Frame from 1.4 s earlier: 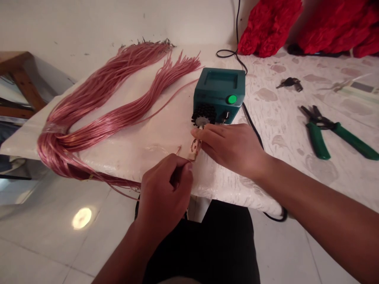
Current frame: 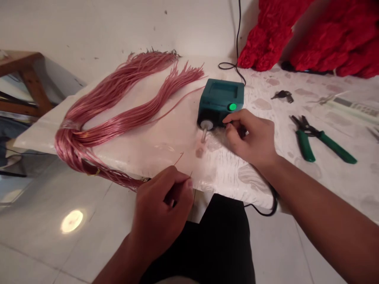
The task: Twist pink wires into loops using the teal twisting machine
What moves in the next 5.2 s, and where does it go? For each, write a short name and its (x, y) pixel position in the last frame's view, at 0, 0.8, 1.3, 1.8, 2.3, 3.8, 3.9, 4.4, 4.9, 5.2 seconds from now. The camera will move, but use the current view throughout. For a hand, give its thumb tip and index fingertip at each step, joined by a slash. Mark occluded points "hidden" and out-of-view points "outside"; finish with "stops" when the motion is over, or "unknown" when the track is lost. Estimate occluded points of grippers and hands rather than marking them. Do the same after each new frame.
pink wire strand: (178, 162) (98, 237) outside outside outside outside outside (175, 283) (188, 251) (192, 238)
left hand: (182, 182)/(186, 194) (166, 262)/outside (131, 261)/(139, 256) (147, 278)/outside outside outside outside (182, 277)/outside (180, 250)/(184, 265) (185, 238)/(187, 250)
right hand: (230, 130)/(224, 126) (154, 217)/(143, 222) outside outside outside outside outside outside (203, 252)/(193, 247) (213, 237)/(202, 237)

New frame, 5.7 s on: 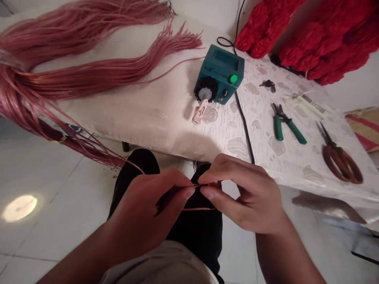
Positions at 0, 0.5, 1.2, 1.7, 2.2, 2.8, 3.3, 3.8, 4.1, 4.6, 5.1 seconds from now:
pink wire strand: (194, 186) (156, 196) (165, 259) (162, 250) (173, 236) (179, 240) (177, 242) (173, 243) (174, 236) (172, 232) (148, 276)
left hand: (186, 188)/(190, 196) (180, 178)/(185, 185) (184, 210)/(194, 229) (183, 196)/(194, 201) (183, 199)/(190, 190) (184, 201)/(187, 210) (184, 217)/(183, 218) (194, 229)/(201, 226) (194, 210)/(196, 209) (186, 204)/(195, 213) (189, 224)/(180, 248)
right hand: (201, 189)/(201, 189) (256, 204)/(241, 198) (180, 224)/(173, 217) (179, 209)/(173, 211) (187, 208)/(178, 216) (192, 206)/(184, 218) (189, 217)/(183, 232) (183, 219)/(177, 233) (183, 214)/(178, 226) (185, 211)/(180, 219) (197, 236)/(189, 233)

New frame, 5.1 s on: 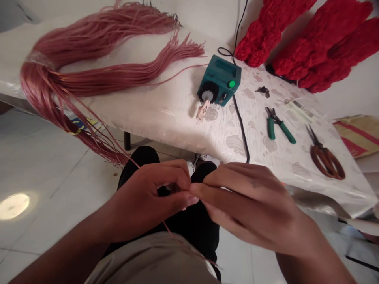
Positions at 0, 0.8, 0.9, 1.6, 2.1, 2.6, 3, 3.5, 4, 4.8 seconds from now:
pink wire strand: (165, 224) (164, 192) (162, 190) (159, 191) (166, 189) (166, 186) (184, 201) (176, 201) (178, 207) (173, 203)
left hand: (195, 194)/(188, 209) (194, 186)/(196, 196) (191, 184)/(196, 189) (187, 179)/(198, 169) (192, 177)/(195, 183) (190, 178)/(194, 175) (205, 186)/(197, 203) (196, 194)/(192, 199) (193, 189)/(192, 198) (194, 185)/(192, 194)
right hand: (202, 195)/(195, 198) (209, 183)/(207, 194) (210, 180)/(205, 191) (213, 176)/(212, 185) (212, 178)/(210, 191) (213, 178)/(211, 188) (207, 187)/(206, 205) (207, 190)/(198, 203) (210, 188)/(204, 195) (209, 177)/(201, 176)

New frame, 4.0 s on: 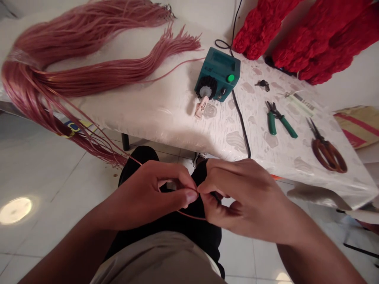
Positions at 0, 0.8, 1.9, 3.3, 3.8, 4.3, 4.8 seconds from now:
pink wire strand: (179, 211) (173, 208) (174, 193) hidden hidden hidden hidden
pink wire strand: (164, 75) (164, 75) (164, 75) (164, 75) (164, 75) (123, 23) hidden
left hand: (194, 192)/(193, 201) (195, 187)/(193, 197) (198, 172)/(196, 184) (92, 196)/(104, 192) (133, 85)/(131, 80) (126, 65)/(123, 66) (76, 112)/(92, 122)
right hand: (212, 190)/(206, 199) (210, 179)/(202, 178) (211, 168)/(208, 171) unknown

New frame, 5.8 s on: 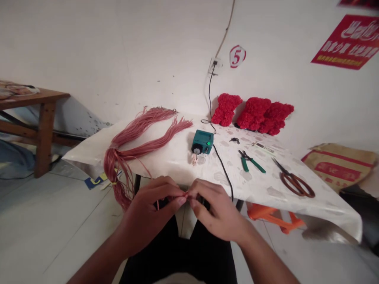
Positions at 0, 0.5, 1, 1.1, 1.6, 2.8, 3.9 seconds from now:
pink wire strand: (158, 204) (158, 192) (161, 193) (161, 192) (158, 183) (145, 184) (147, 196)
left hand: (182, 195)/(186, 203) (187, 210)/(191, 221) (187, 211)/(190, 220) (186, 209)/(191, 215) (186, 207)/(183, 221) (184, 214)/(177, 220) (185, 222)/(177, 220)
right hand: (192, 202)/(191, 206) (198, 209)/(205, 221) (198, 210)/(208, 225) (198, 209)/(208, 225) (194, 208)/(199, 221) (187, 210)/(192, 220) (187, 214)/(189, 231)

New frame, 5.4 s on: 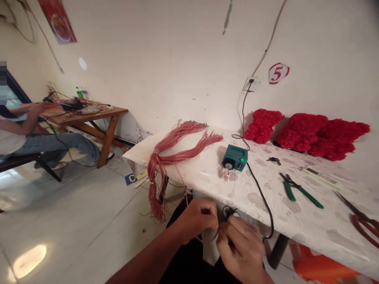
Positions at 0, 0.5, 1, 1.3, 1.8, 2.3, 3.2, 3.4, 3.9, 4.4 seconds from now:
pink wire strand: (187, 200) (183, 205) (207, 204) (211, 228) (197, 205) (199, 207) (241, 250) (242, 253) (242, 263) (227, 266)
left hand: (215, 223)/(211, 223) (226, 229)/(228, 226) (180, 178)/(184, 185) (208, 194)/(212, 198) (229, 218)/(235, 227) (233, 227)/(245, 232) (237, 242)/(236, 259) (237, 245)/(236, 263) (236, 247)/(235, 266) (234, 245)/(235, 262)
right hand: (228, 226)/(222, 240) (230, 224)/(225, 231) (262, 214)/(256, 228) (242, 210)/(235, 222) (240, 217)/(235, 228) (244, 231)/(244, 247) (257, 247)/(246, 251) (260, 250)/(254, 261) (259, 253)/(259, 266) (272, 251)/(270, 262)

